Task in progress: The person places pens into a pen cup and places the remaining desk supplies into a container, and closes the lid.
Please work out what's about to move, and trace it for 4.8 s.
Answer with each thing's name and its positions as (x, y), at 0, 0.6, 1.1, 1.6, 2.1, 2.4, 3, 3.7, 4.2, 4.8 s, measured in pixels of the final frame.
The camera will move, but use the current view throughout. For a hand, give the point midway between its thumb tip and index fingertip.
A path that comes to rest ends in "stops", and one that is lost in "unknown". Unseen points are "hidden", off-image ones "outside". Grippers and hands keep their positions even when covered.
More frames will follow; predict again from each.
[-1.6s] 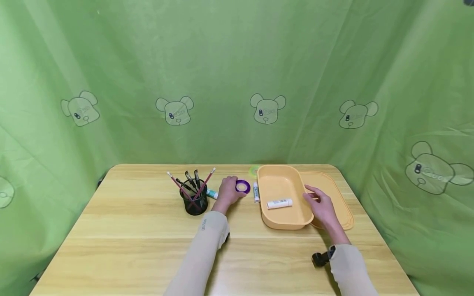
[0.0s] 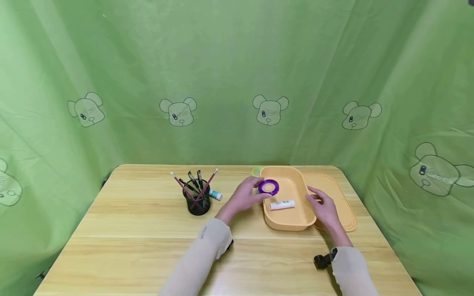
purple tape roll: (268, 187) (285, 208) (286, 214) (284, 212) stops
left hand: (278, 185) (294, 205) (296, 211) (295, 210) (294, 208) (295, 203) (270, 185) (271, 190) (268, 193) (267, 186)

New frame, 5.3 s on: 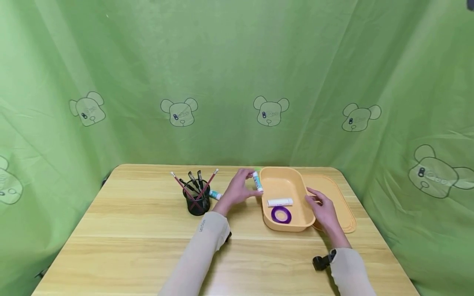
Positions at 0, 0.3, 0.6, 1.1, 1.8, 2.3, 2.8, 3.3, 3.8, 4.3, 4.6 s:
small teal and white glue stick: (258, 182) (261, 181) (266, 184) (276, 190) (273, 189) (273, 190) (272, 192) (286, 185) stops
left hand: (270, 181) (273, 181) (279, 183) (287, 188) (285, 188) (286, 189) (285, 189) (280, 179) (269, 172) (267, 177) (260, 179)

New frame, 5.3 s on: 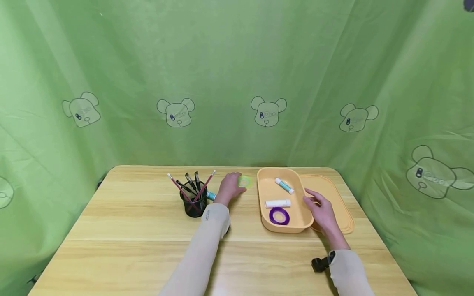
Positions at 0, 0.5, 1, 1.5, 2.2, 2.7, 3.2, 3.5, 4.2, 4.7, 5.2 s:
light green tape roll: (245, 181) (245, 181) (244, 181) (249, 174) (256, 173) (267, 180) (273, 186) (272, 188) (270, 192) stops
left hand: (255, 181) (255, 182) (254, 179) (258, 173) (266, 172) (276, 177) (283, 183) (283, 185) (283, 187) (282, 183) (259, 177)

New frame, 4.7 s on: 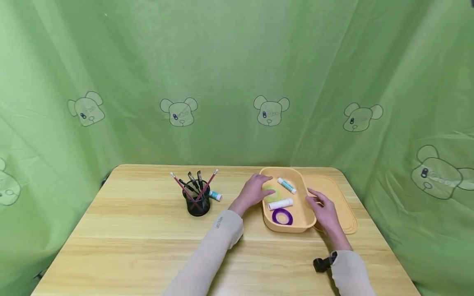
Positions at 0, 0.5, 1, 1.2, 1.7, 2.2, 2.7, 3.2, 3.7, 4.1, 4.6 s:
large teal and white glue stick: (215, 195) (215, 195) (214, 195) (214, 194) (213, 194) (215, 193) (217, 190) (220, 185) (224, 184) (225, 184) (231, 185)
black mesh pen cup with pens: (198, 200) (198, 200) (189, 200) (184, 200) stops
left hand: (284, 183) (262, 177) (240, 182) (233, 183) (224, 187) (223, 187) (228, 186) (233, 184) (236, 182) (237, 182) (242, 184)

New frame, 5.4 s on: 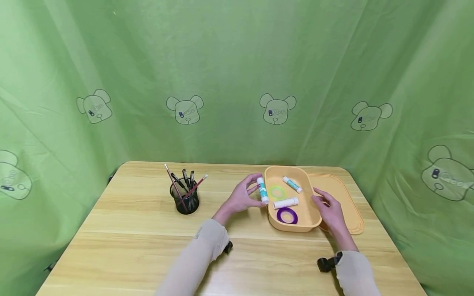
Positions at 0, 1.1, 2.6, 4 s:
large teal and white glue stick: (263, 191) (281, 199) (273, 203) (269, 202)
left hand: (274, 189) (294, 196) (294, 195) (277, 187)
right hand: (324, 190) (324, 190) (324, 191) (348, 183)

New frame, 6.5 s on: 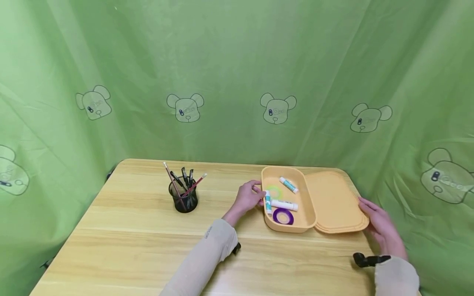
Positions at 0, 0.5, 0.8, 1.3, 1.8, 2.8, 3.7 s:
orange container lid: (336, 201) (331, 197) (328, 195) (322, 190) (308, 186) (296, 192) (296, 194)

